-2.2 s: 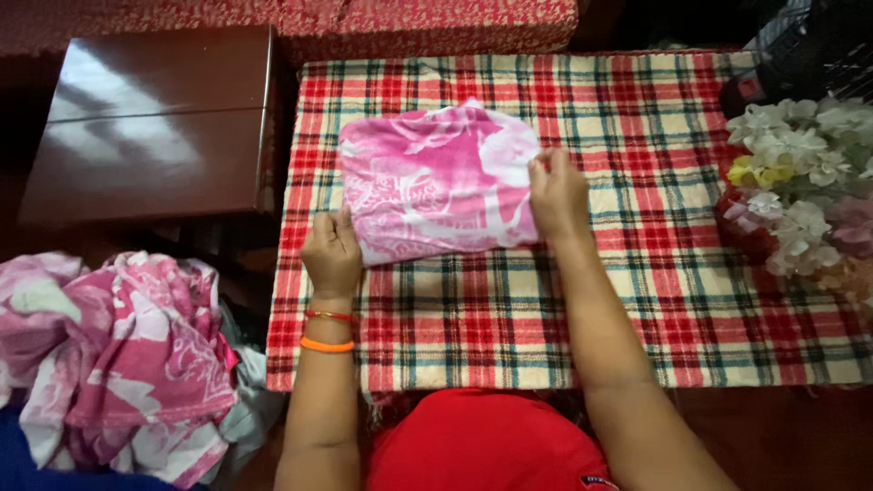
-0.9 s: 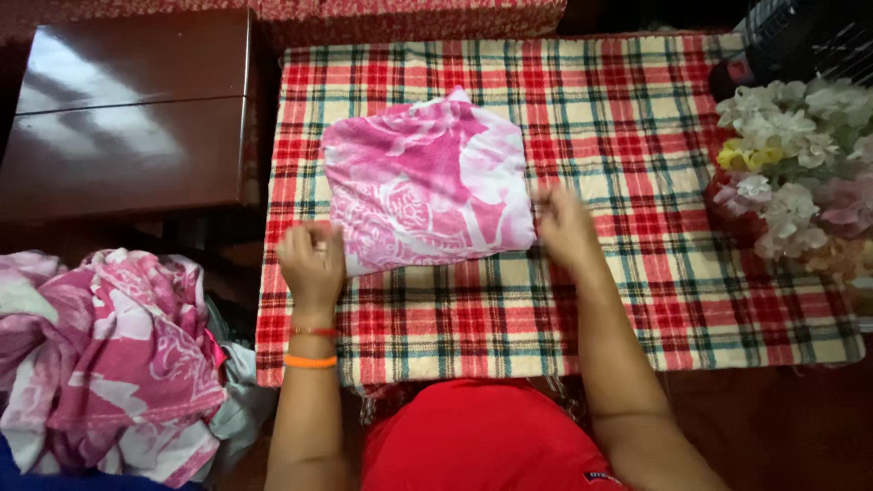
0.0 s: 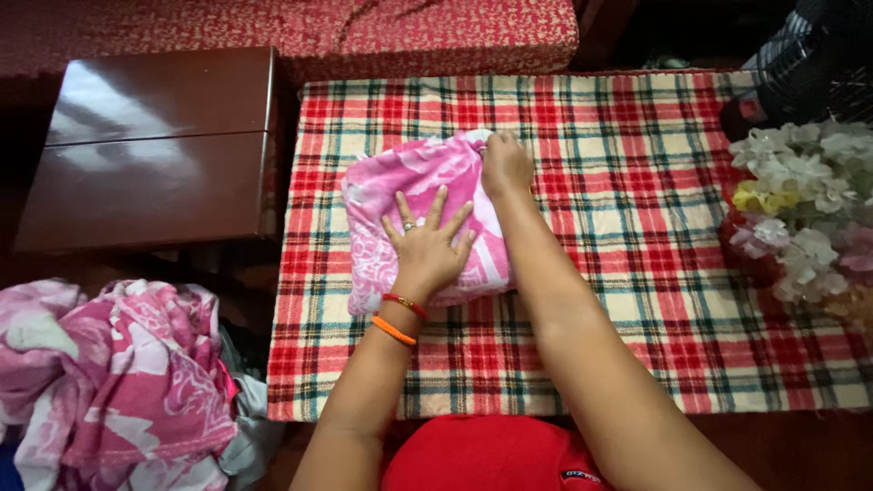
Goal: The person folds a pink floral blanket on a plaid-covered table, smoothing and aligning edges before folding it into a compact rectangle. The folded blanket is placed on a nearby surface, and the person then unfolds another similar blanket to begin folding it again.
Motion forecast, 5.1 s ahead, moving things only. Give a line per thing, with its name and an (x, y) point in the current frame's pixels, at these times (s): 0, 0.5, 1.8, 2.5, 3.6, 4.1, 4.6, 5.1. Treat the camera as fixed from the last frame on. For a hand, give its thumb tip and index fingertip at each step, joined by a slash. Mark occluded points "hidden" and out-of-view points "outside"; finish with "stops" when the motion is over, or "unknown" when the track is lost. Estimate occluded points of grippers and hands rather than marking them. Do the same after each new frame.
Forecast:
pink floral blanket: (426, 215) (436, 219) (162, 62) (184, 107) (119, 143) stops
pink floral blanket: (120, 382) (120, 382) (120, 382) (120, 382) (120, 382) (120, 382) (67, 366) (412, 215)
left hand: (474, 236)/(469, 207) (473, 236)/(464, 209) (64, 24)/outside (250, 115)/(215, 95) (420, 490)/(423, 477) (195, 225)/(69, 242) (218, 281)/(197, 252) (399, 315)/(402, 294)
right hand: (488, 136)/(492, 136) (450, 173)/(451, 151) (287, 89)/(307, 47) (272, 148)/(295, 110) (408, 208)/(409, 199) (427, 194)/(427, 186) (350, 294)/(340, 235) (467, 187)/(491, 154)

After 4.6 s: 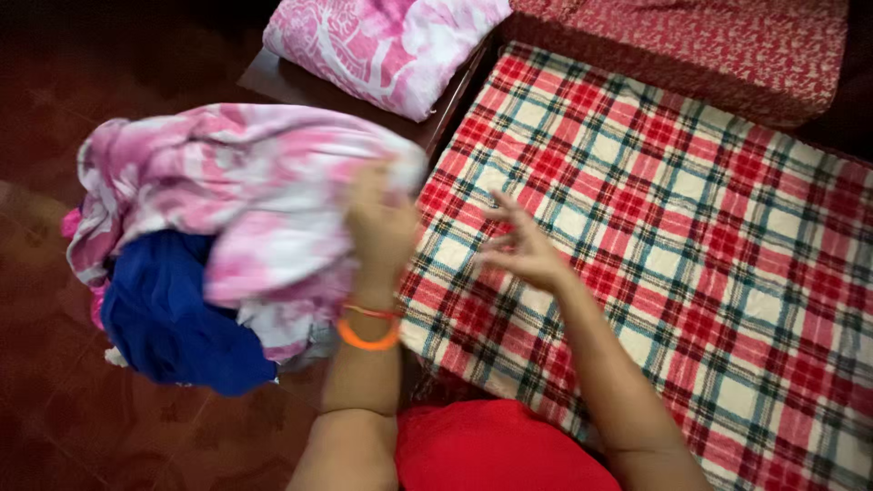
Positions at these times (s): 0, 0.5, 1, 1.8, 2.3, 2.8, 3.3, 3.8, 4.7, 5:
pink floral blanket: (259, 205) (578, 217) (575, 248) (576, 253) (583, 258) (634, 234) (625, 263) (620, 300) (574, 266) (613, 250)
left hand: (396, 192)/(395, 160) (544, 298)/(563, 282) (496, 269)/(482, 224) (567, 362)/(582, 339) (511, 195)/(501, 179) (600, 48)/(605, 20) (636, 281)/(638, 257) (641, 223)/(637, 219) (535, 154)/(516, 145) (524, 100)/(529, 73)
right hand: (484, 258)/(498, 202) (642, 212)/(682, 191) (642, 296)/(658, 258) (796, 212)/(807, 195) (743, 257)/(790, 223) (835, 250)/(861, 238) (780, 260)/(817, 228) (770, 262)/(776, 272) (723, 254)/(774, 236) outside

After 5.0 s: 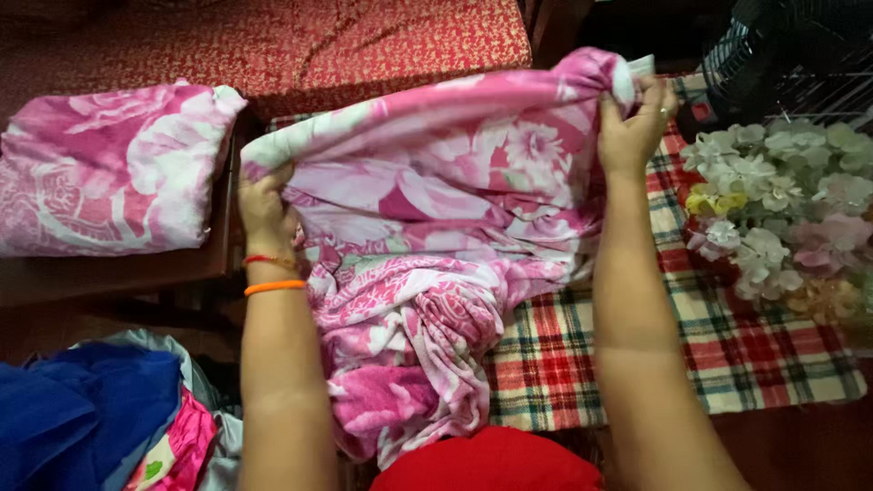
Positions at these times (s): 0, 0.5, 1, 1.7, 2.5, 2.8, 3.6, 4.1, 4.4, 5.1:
pink floral blanket: (430, 252) (421, 289) (434, 283) (419, 282) (394, 218) (390, 233) (388, 246) (408, 249) (412, 247) (424, 232)
left hand: (294, 167)/(284, 145) (346, 211)/(368, 225) (352, 208)/(354, 222) (361, 229)/(350, 225) (328, 137)/(258, 95) (374, 268)/(356, 277) (332, 307)/(339, 298) (274, 316)/(290, 309) (232, 320)/(255, 303) (292, 225)/(304, 223)
right hand: (605, 88)/(637, 78) (521, 191)/(525, 174) (598, 118)/(605, 106) (525, 204)/(533, 158) (489, 111)/(507, 64) (464, 258)/(467, 250) (463, 237)/(451, 245) (528, 254)/(530, 273) (594, 213)/(584, 215) (622, 202)/(625, 186)

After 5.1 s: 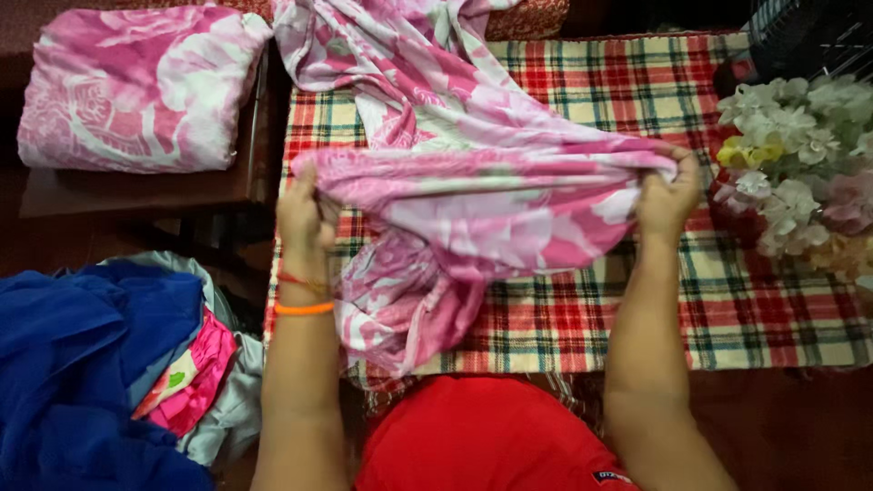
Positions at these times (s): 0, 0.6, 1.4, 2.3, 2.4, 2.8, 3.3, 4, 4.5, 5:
pink floral blanket: (443, 177) (446, 171) (450, 190) (415, 190) (418, 192) (425, 173) (435, 172) (436, 172) (437, 183) (425, 187)
left hand: (312, 158)/(323, 158) (378, 233)/(360, 200) (313, 195)/(305, 188) (465, 332)/(482, 263) (498, 333)/(521, 293) (379, 200)/(378, 178) (385, 194)/(383, 172) (447, 245)/(449, 223) (382, 204)/(363, 190) (368, 240)/(344, 216)
right hand: (648, 163)/(653, 146) (457, 271)/(458, 226) (616, 210)/(633, 185) (504, 222)/(506, 194) (502, 220)/(496, 191) (519, 208)/(557, 190) (649, 141)/(687, 105) (596, 207)/(606, 193) (546, 213)/(562, 190) (592, 194)/(589, 169)

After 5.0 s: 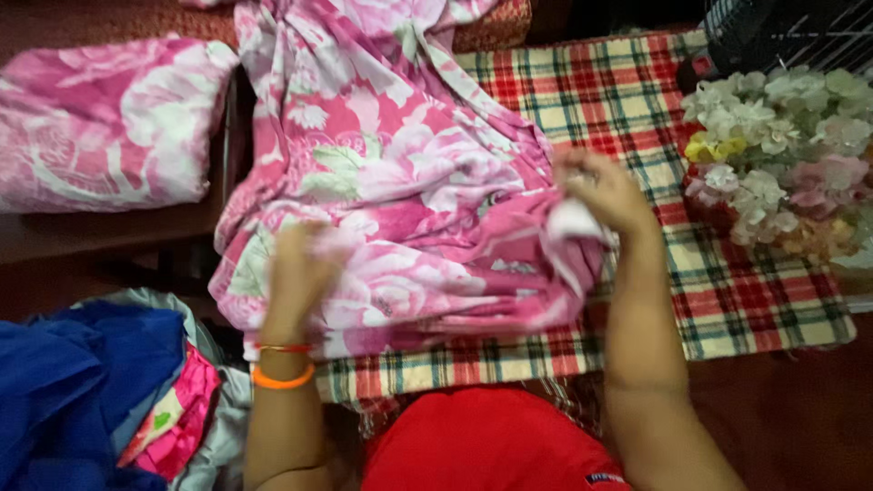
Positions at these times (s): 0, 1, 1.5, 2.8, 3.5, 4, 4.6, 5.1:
pink floral blanket: (402, 191) (418, 184) (420, 179) (418, 178) (418, 177) (421, 177) (413, 190) (417, 190)
left hand: (348, 249)/(323, 226) (409, 247)/(416, 246) (373, 219)/(347, 183) (294, 268)/(290, 253) (221, 268)/(212, 244) (330, 261)/(332, 260) (191, 157)/(198, 156) (373, 214)/(350, 198)
right hand: (569, 187)/(564, 162) (667, 172)/(669, 173) (541, 188)/(557, 150) (541, 138)/(544, 138) (567, 144)/(577, 147) (545, 215)/(550, 191) (580, 100)/(567, 113) (558, 76)/(536, 95)

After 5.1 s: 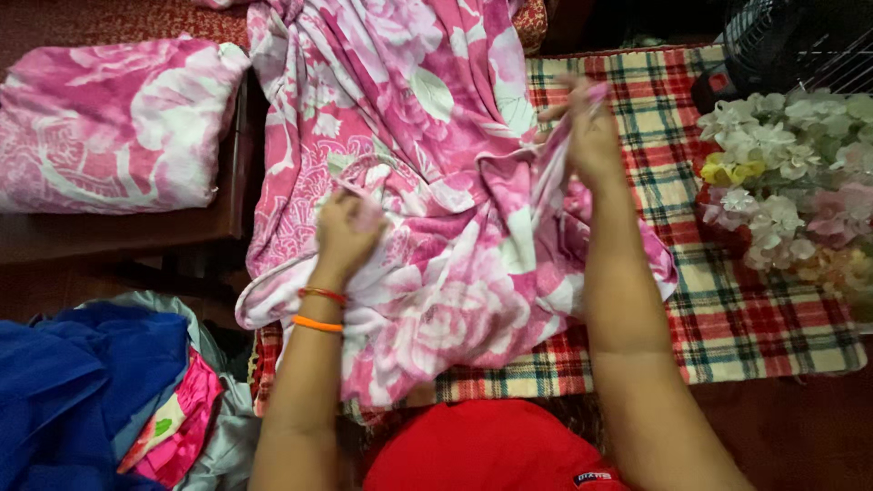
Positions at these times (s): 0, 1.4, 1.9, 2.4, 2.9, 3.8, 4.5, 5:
pink floral blanket: (430, 205) (434, 202) (429, 197) (435, 199) (425, 207) (423, 197) (436, 199) (448, 218)
left hand: (384, 226)/(361, 209) (281, 200)/(268, 185) (313, 222)/(279, 217) (251, 328)/(259, 313) (185, 175)/(187, 146) (195, 278)/(192, 261) (398, 251)/(393, 236) (365, 213)/(364, 185)
right hand: (576, 95)/(552, 113) (590, 129)/(600, 123) (575, 171)/(581, 156) (681, 271)/(692, 248) (656, 129)/(666, 93) (656, 227)/(654, 211) (525, 205)/(534, 182) (562, 176)/(563, 169)

